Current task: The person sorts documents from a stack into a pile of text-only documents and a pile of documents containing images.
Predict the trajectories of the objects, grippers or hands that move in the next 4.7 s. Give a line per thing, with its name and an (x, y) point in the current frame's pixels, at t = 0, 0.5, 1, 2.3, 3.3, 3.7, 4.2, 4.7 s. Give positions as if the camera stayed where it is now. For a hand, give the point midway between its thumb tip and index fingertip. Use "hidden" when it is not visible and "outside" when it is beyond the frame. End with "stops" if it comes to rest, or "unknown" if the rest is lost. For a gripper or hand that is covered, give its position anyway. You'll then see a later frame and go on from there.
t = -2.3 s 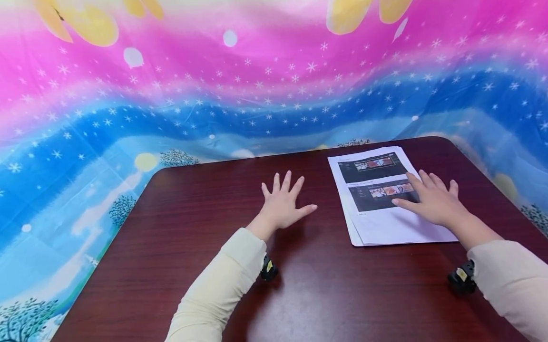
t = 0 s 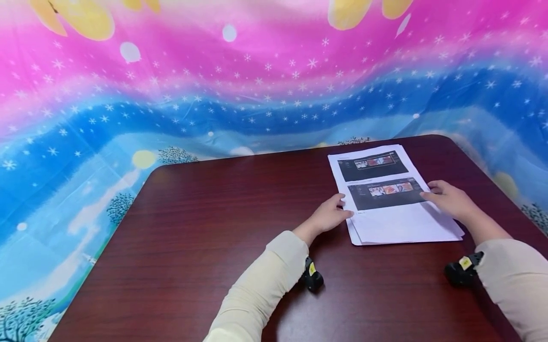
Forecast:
white sheet with two dark images: (381, 184) (381, 184) (380, 184) (379, 185) (380, 183) (381, 182) (376, 182) (363, 182)
left hand: (353, 204) (348, 202) (344, 199) (346, 207) (345, 197) (341, 195) (333, 193) (319, 195)
right hand: (430, 189) (430, 189) (429, 190) (430, 191) (429, 190) (431, 189) (424, 188) (408, 188)

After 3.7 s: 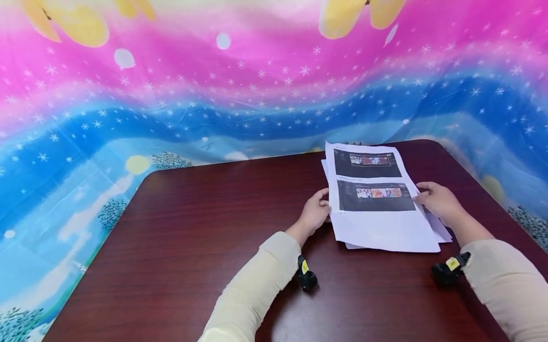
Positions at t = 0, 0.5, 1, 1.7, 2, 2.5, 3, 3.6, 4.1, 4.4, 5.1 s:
white sheet with two dark images: (372, 185) (367, 186) (355, 186) (327, 188) (315, 192) (300, 193) (291, 194) stops
left hand: (334, 198) (326, 197) (312, 199) (287, 202) (276, 206) (262, 209) (254, 210) stops
right hand: (421, 192) (414, 191) (399, 191) (369, 193) (357, 193) (341, 194) (331, 194) stops

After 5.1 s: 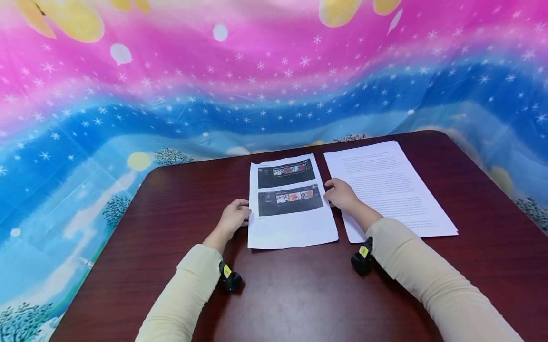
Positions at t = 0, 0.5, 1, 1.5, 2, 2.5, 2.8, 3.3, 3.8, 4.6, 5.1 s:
left hand: (252, 206) (250, 208) (259, 205) (279, 200) (299, 197) (317, 199) (326, 202) (340, 205) (346, 208) (344, 206) (343, 203)
right hand: (330, 190) (332, 191) (338, 190) (351, 187) (365, 189) (377, 189) (385, 189) (399, 189) (415, 192) (432, 192) (439, 192)

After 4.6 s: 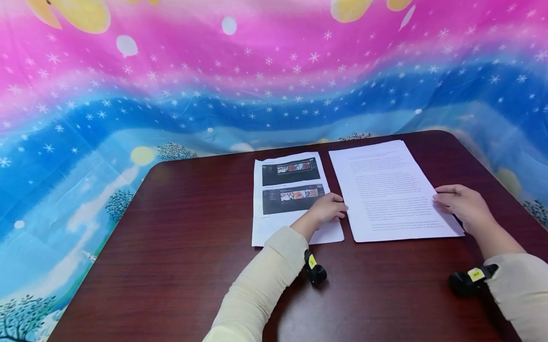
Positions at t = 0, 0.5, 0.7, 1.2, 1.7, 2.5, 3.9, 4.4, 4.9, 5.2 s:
white text-only sheet: (387, 182) (387, 182) (387, 182) (387, 183) (387, 184) (387, 185) (384, 185) (380, 185) (372, 187) (365, 188)
left hand: (350, 205) (349, 202) (350, 202) (352, 203) (350, 202) (349, 199) (342, 199) (338, 196) (330, 194) (324, 194)

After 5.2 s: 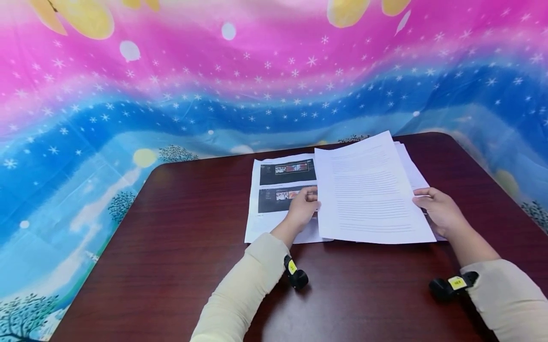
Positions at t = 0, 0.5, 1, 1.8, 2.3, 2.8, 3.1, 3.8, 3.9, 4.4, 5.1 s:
white text-only sheet: (363, 189) (348, 190) (328, 194) (294, 199) (274, 200) (257, 201) (245, 202) (226, 202) (224, 202) (217, 204) (207, 204)
left hand: (322, 195) (306, 198) (286, 204) (255, 211) (234, 213) (218, 214) (207, 214) (187, 214) (186, 214) (177, 217) (168, 215)
right hand: (416, 195) (400, 197) (379, 202) (340, 205) (317, 205) (298, 206) (286, 207) (265, 205) (263, 206) (254, 209) (245, 211)

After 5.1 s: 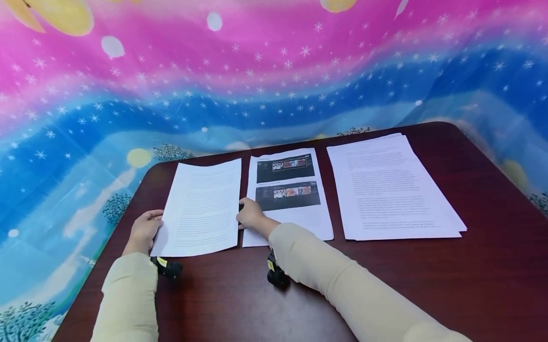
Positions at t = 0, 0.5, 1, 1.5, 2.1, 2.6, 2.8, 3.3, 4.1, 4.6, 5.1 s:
left hand: (163, 217) (160, 217) (159, 221) (157, 217) (184, 202) (223, 194) (238, 189) (276, 183) (316, 190) (336, 198) (350, 206)
right hand: (242, 211) (239, 210) (236, 211) (236, 206) (249, 202) (269, 198) (280, 194) (305, 188) (350, 186) (377, 192) (412, 193)

